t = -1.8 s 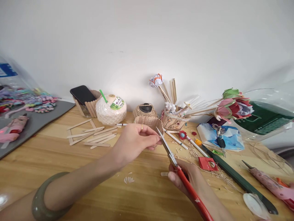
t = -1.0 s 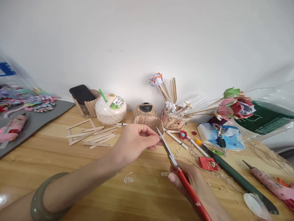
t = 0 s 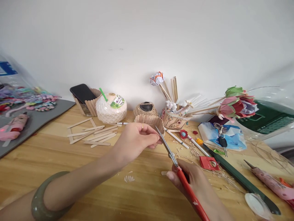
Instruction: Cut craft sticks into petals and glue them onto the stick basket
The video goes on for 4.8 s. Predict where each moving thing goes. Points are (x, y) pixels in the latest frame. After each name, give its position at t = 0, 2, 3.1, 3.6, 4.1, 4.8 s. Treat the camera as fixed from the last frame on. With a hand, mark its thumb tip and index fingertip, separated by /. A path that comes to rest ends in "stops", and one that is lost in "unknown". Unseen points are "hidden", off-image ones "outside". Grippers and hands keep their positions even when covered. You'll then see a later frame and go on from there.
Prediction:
red and yellow scissors: (177, 167) (188, 160) (282, 178) outside (290, 169) (191, 171)
wooden craft stick: (165, 173) (165, 173) (165, 173) (186, 179) (179, 162) (179, 155)
small wooden petal: (160, 138) (133, 171) hidden hidden hidden hidden
left hand: (159, 137)/(160, 139) (132, 168)/(135, 170) (152, 166)/(155, 170) (180, 176)/(179, 177) (180, 165)/(179, 164) (181, 140)/(173, 144)
right hand: (162, 169)/(177, 181) (178, 160)/(181, 179) (266, 172)/(233, 184) outside/(260, 183) (263, 164)/(236, 177) (182, 176)/(173, 169)

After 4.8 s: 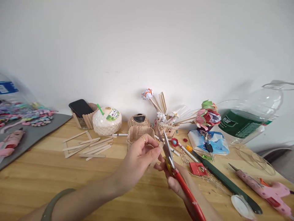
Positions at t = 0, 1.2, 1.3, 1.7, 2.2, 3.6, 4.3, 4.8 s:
wooden craft stick: (156, 156) (163, 165) (163, 165) (155, 161) (151, 159) (152, 151) stops
right hand: (166, 178)/(162, 175) (164, 179)/(161, 178) (165, 178)/(164, 179) (164, 177)/(172, 182) (163, 176)/(174, 182) (165, 175)/(171, 181) (164, 176)/(165, 180) (164, 174)/(169, 181)

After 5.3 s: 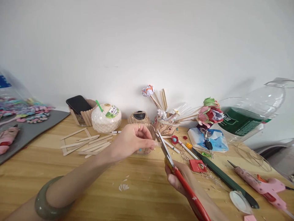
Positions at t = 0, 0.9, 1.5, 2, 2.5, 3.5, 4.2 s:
red and yellow scissors: (174, 169) (175, 167) (175, 168) (174, 170) (174, 169) (198, 164) (180, 166)
wooden craft stick: (152, 144) (151, 136) (151, 138) (148, 136) (147, 135) (165, 162) (157, 148)
left hand: (158, 143)/(151, 142) (155, 137)/(155, 145) (155, 140)/(154, 147) (153, 138)/(150, 145) (151, 137)/(147, 143) (168, 162)/(166, 167) (162, 145)/(161, 144)
right hand: (166, 175)/(173, 181) (169, 171)/(167, 178) (168, 172)/(171, 179) (166, 176)/(171, 183) (166, 173)/(174, 185) (172, 160)/(179, 160) (168, 169)/(169, 172)

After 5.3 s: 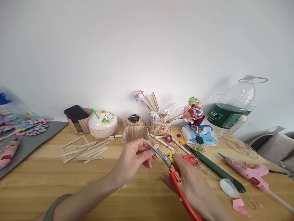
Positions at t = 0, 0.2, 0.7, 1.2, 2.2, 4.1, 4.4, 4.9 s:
red and yellow scissors: (172, 172) (176, 178) (177, 196) (179, 204) (169, 194) (165, 187) (173, 181) (178, 153)
wooden craft stick: (151, 153) (154, 158) (153, 172) (146, 192) (143, 183) (139, 186) (140, 180) (141, 169)
left hand: (157, 150)/(154, 152) (160, 155)/(157, 158) (158, 169)/(156, 173) (158, 179)/(154, 186) (151, 172)/(148, 177) (150, 173)/(146, 179) (162, 198)/(158, 198) (172, 153)/(165, 155)
right hand: (161, 172)/(173, 175) (165, 181)/(178, 184) (166, 196)/(181, 202) (169, 209)/outside (162, 197)/(184, 211) (153, 186)/(174, 209) (162, 189)/(178, 202) (159, 159)/(164, 162)

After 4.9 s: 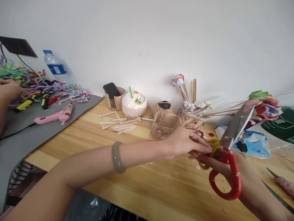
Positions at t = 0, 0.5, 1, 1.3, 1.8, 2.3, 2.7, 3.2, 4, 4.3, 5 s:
red and yellow scissors: (227, 153) (208, 153) (193, 147) (196, 145) (210, 142) (210, 143) (210, 143) (211, 145) (197, 156) stops
wooden craft stick: (176, 156) (182, 146) (178, 133) (173, 128) (165, 122) (163, 130) (166, 116) (163, 111) (179, 141) (181, 143) (184, 145)
left hand: (224, 152)/(212, 151) (194, 143)/(189, 142) (183, 127)/(176, 127) (178, 122)/(173, 122) (171, 117)/(174, 114) (173, 123)/(180, 126) (168, 113)/(172, 114) (170, 110)/(168, 113) (186, 133)/(179, 134) (188, 135)/(179, 136) (192, 136)/(179, 138)
right hand: (197, 153)/(200, 157) (188, 150)/(196, 158) (183, 147)/(175, 143) (189, 145)/(182, 147) (201, 141)/(190, 142) (202, 139)/(191, 144) (202, 138)/(190, 144) (204, 140)/(198, 155) (191, 157)/(185, 163) (188, 160)/(179, 157) (189, 160)/(183, 162)

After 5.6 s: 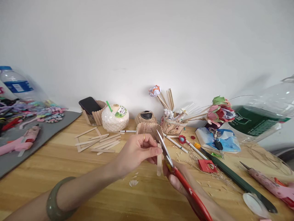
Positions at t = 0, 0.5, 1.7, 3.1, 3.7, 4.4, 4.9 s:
wooden craft stick: (159, 160) (157, 158) (154, 144) (153, 144) (154, 148) (153, 147) (151, 147)
left hand: (165, 150)/(155, 150) (162, 149)/(156, 151) (160, 142)/(158, 145) (158, 143)/(155, 145) (160, 146)/(155, 149) (156, 148)/(154, 149) (154, 148)/(152, 149)
right hand: (168, 176)/(168, 179) (167, 175)/(168, 179) (170, 169)/(163, 171) (166, 169)/(171, 178) (161, 174)/(171, 179) (160, 174)/(168, 178) (161, 175)/(169, 179)

